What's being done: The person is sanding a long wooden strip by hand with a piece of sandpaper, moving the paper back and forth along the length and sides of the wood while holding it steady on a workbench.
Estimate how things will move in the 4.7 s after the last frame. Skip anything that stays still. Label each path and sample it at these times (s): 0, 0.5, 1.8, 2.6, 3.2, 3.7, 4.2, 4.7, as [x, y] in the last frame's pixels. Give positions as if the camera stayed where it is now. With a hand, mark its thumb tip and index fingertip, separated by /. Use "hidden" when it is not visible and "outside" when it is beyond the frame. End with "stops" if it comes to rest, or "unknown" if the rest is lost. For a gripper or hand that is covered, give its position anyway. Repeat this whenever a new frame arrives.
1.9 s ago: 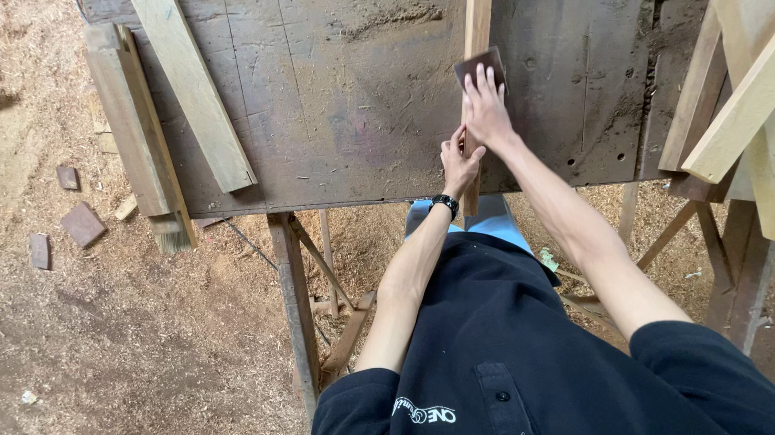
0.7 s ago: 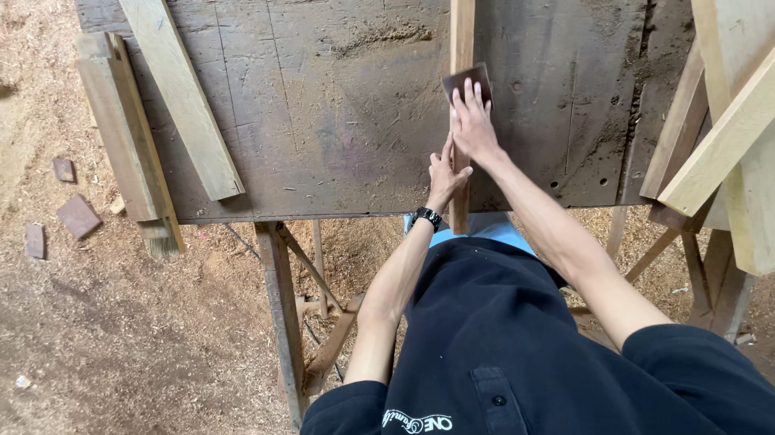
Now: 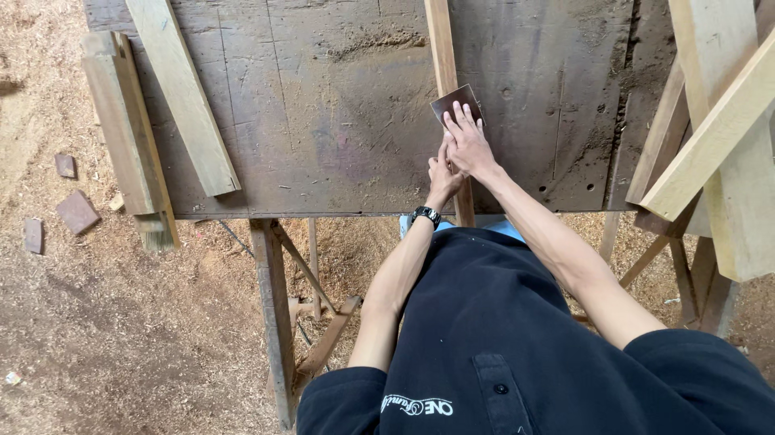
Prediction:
dark brown sandpaper piece: [457, 109] [459, 103] [458, 63] [466, 85] [483, 101] [486, 70] [481, 80] [468, 98]
long narrow wooden strip: [449, 91] [454, 86] [461, 78] [464, 89] [478, 103] [477, 95] [475, 96] [466, 93]
left hand: [469, 172]/[444, 137] [467, 170]/[447, 132] [459, 169]/[445, 136] [464, 173]/[451, 139] [475, 176]/[461, 142] [476, 179]/[462, 146] [474, 177]/[460, 144] [467, 167]/[453, 127]
right hand: [448, 134]/[446, 114] [451, 131]/[449, 110] [457, 92]/[451, 71] [459, 110]/[457, 90] [472, 126]/[472, 104] [476, 96]/[473, 76] [472, 107]/[471, 87] [460, 124]/[459, 105]

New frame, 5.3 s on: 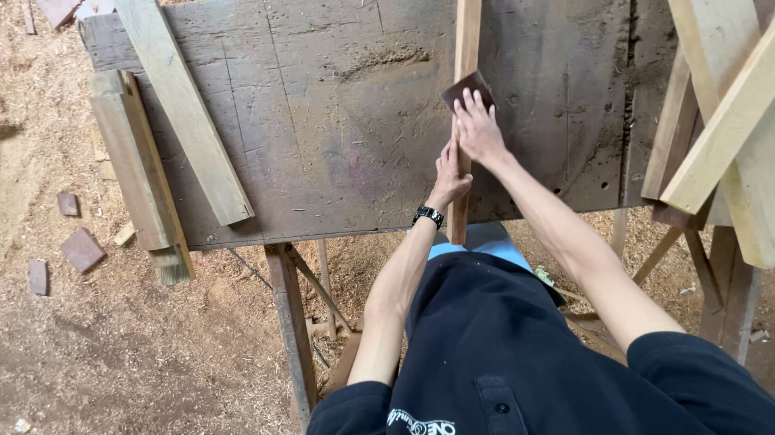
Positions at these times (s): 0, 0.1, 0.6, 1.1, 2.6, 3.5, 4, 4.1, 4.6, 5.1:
dark brown sandpaper piece: [469, 94] [470, 71] [469, 90] [468, 100] [484, 53] [486, 90] [484, 97] [481, 103] [494, 52] [486, 55]
long narrow wooden strip: [464, 103] [465, 100] [467, 104] [461, 100] [474, 101] [479, 116] [475, 123] [474, 129] [484, 117] [480, 98]
left hand: [469, 178]/[452, 135] [469, 179]/[453, 135] [474, 164]/[454, 133] [472, 162]/[451, 133] [481, 165]/[460, 134] [369, 328]/[364, 300] [346, 317]/[335, 298] [361, 295]/[350, 276] [502, 121]/[496, 122] [480, 133]/[472, 110]
right hand: [460, 121]/[458, 101] [460, 98]/[458, 78] [460, 117]/[457, 95] [461, 126]/[458, 105] [470, 80]/[471, 59] [476, 116]/[474, 94] [473, 125]/[470, 103] [472, 131]/[470, 109] [487, 85]/[483, 63] [479, 83]/[477, 62]

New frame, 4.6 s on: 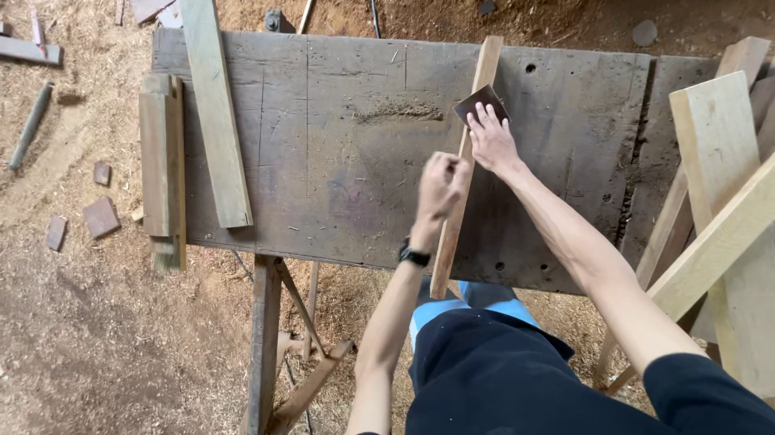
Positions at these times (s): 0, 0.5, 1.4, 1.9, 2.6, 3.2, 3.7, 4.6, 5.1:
dark brown sandpaper piece: [481, 109] [473, 110] [468, 118] [483, 75] [478, 82] [487, 48] [490, 27] [492, 17] [484, 45]
long narrow wooden strip: [466, 163] [462, 152] [473, 146] [480, 141] [473, 154] [471, 153] [470, 150] [473, 145] [477, 140]
left hand: [464, 163]/[460, 163] [460, 177]/[454, 155] [459, 175]/[451, 151] [460, 175]/[452, 152] [459, 177]/[451, 154] [460, 177]/[453, 155] [459, 183]/[461, 153] [458, 179]/[459, 149] [460, 173]/[456, 146]
right hand: [471, 136]/[470, 117] [463, 132]/[464, 114] [457, 142]/[457, 125] [468, 94]/[472, 77] [463, 95]/[468, 78] [472, 59]/[476, 46] [476, 41]/[478, 34] [481, 27]/[482, 20] [475, 66]/[473, 51]

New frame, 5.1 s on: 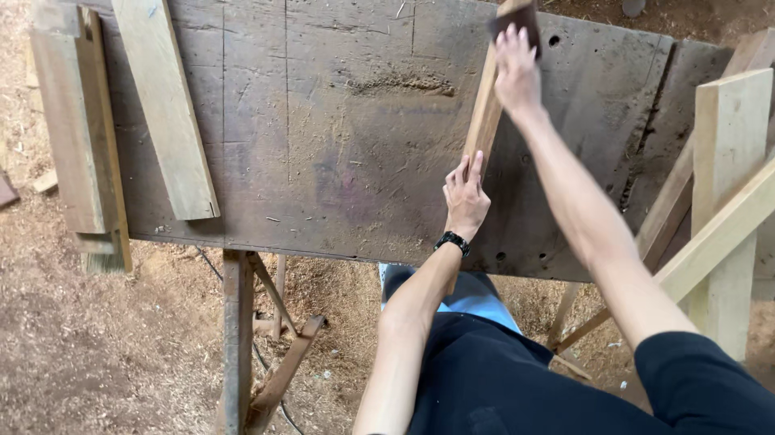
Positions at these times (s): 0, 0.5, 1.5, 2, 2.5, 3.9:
dark brown sandpaper piece: [515, 31] [502, 71] [486, 138] [475, 181] [464, 219] [471, 158]
long narrow wooden strip: [482, 132] [478, 130] [463, 140] [464, 131] stops
left hand: [477, 181]/[478, 153] [471, 170]/[467, 148] [460, 210]/[459, 190] [459, 199]/[456, 181] [446, 244]/[472, 220] [468, 183]/[468, 152]
right hand: [501, 56]/[501, 35] [486, 94]/[489, 74] [469, 159]/[473, 140] [462, 206]/[464, 186] [453, 244]/[454, 224] [475, 182]/[462, 169]

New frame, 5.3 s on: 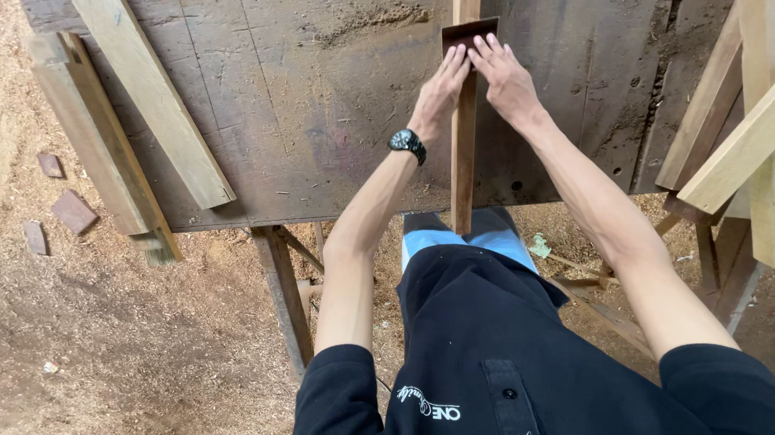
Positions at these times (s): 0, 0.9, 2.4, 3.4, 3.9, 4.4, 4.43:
dark brown sandpaper piece: [470, 37] outside hidden [462, 155] [453, 11] [463, 172] [466, 182]
left hand: [444, 77]/[465, 53] [431, 46]/[458, 15] outside [444, 188]/[457, 169] [440, 51]/[448, 34] [445, 201]/[456, 185] [446, 210]/[458, 194]
right hand: [498, 71]/[475, 52] [492, 34]/[466, 11] outside [479, 189]/[464, 163] [477, 53]/[457, 27] [481, 205]/[468, 182] [482, 213]/[468, 190]

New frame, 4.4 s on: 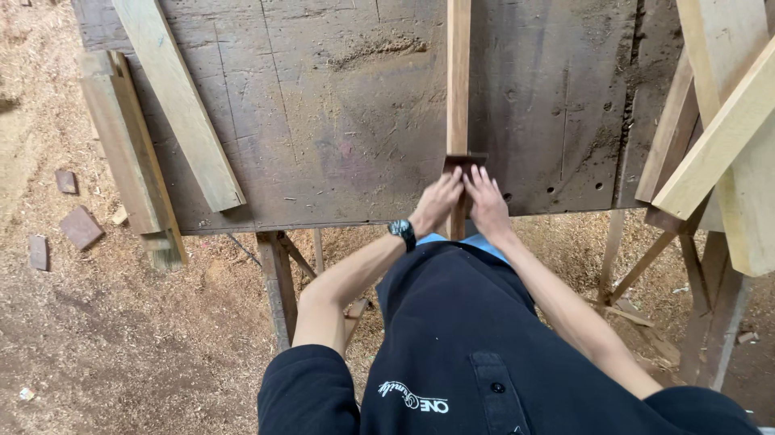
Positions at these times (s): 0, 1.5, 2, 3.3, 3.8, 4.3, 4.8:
dark brown sandpaper piece: [465, 168] [471, 175] [462, 93] [464, 204] [458, 184] [458, 187] [459, 208]
left hand: [447, 196]/[458, 180] [458, 202]/[468, 189] [446, 119]/[460, 109] [450, 226]/[461, 215] [445, 209]/[455, 198] [450, 212]/[457, 199] [449, 232]/[458, 219]
right hand: [480, 196]/[467, 174] [486, 205]/[473, 181] [481, 125]/[466, 103] [479, 228]/[465, 211] [476, 205]/[460, 191] [476, 208]/[460, 191] [474, 230]/[460, 210]

